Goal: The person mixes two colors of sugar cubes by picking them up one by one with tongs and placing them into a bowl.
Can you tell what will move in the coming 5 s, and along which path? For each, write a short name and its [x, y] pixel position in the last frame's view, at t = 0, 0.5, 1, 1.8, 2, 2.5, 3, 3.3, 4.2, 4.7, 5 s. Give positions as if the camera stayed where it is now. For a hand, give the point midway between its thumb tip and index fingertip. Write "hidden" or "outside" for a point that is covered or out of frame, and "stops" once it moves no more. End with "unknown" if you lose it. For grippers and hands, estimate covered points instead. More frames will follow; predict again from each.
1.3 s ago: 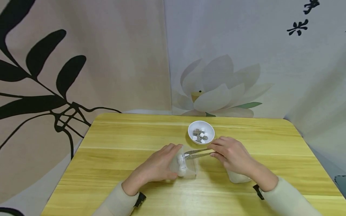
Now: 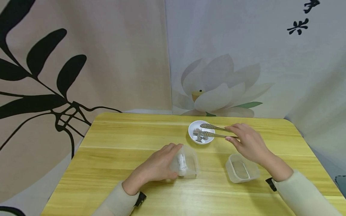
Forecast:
metal tongs: [217, 131] [213, 146] [201, 156] [194, 161] [195, 160] [206, 146] [214, 129] [216, 127] [214, 140] [206, 154] [199, 161]
white sugar cube: hidden hidden hidden hidden hidden [190, 147] [198, 128] [198, 134] stops
right hand: [222, 134] [216, 147] [205, 155] [199, 160] [201, 158] [212, 146] [220, 132] [220, 130] [219, 142] [210, 152] [205, 157]

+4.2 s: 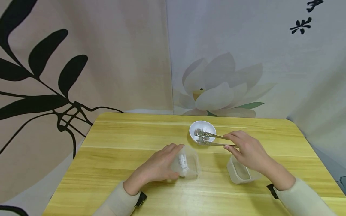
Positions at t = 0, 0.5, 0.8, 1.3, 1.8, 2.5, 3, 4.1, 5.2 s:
metal tongs: [215, 140] [207, 155] [200, 161] [197, 162] [196, 162] [204, 152] [216, 130] [217, 132] [206, 151]
white sugar cube: hidden hidden hidden hidden hidden [188, 156] [199, 130] stops
right hand: [220, 142] [211, 153] [206, 157] [202, 158] [200, 158] [209, 149] [223, 133] [225, 136] [212, 151]

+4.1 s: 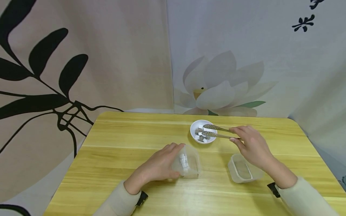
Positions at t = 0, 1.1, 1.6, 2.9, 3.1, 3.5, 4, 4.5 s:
metal tongs: [218, 131] [207, 150] [201, 156] [208, 147] [214, 136] [217, 126] [218, 127] [217, 137]
white sugar cube: hidden hidden hidden [192, 147] [198, 135] [200, 136] stops
right hand: [226, 136] [213, 150] [207, 156] [216, 147] [221, 139] [224, 130] [225, 132] [224, 141]

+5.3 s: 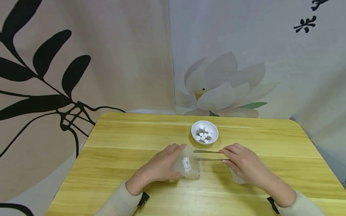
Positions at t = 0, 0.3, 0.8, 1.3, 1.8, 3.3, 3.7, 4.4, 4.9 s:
metal tongs: [210, 156] [203, 158] [200, 157] [203, 155] [212, 148] [202, 163] [210, 153] [223, 128] [222, 135]
white sugar cube: hidden hidden hidden [189, 156] [194, 150] hidden hidden hidden hidden
right hand: [217, 157] [209, 158] [206, 156] [211, 154] [221, 149] [209, 161] [218, 152] [229, 133] [230, 139]

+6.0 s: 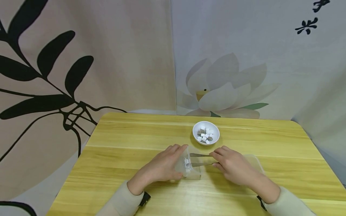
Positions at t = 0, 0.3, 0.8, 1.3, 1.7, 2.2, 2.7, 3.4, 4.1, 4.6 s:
metal tongs: [202, 160] [200, 160] [201, 161] [205, 156] [220, 141] [222, 128] [221, 128] [221, 140] [212, 157] [202, 163]
white sugar cube: hidden hidden hidden [191, 156] [203, 136] hidden hidden hidden [204, 131] [204, 131]
right hand: [208, 159] [206, 159] [207, 161] [212, 157] [226, 143] [229, 132] [227, 133] [228, 143] [219, 157] [208, 162]

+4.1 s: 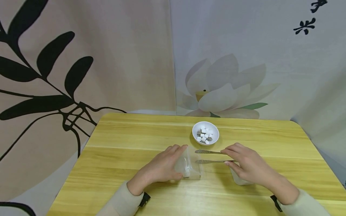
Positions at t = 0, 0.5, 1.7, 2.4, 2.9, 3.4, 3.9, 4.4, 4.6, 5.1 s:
metal tongs: [212, 157] [202, 163] [216, 142] [224, 131] [222, 135] [216, 149] [205, 159] [201, 164] [201, 164] [201, 160]
white sugar cube: hidden hidden [200, 142] [209, 139] stops
right hand: [219, 157] [208, 162] [226, 145] [230, 135] [231, 137] [223, 148] [211, 155] [206, 160] [206, 160] [205, 156]

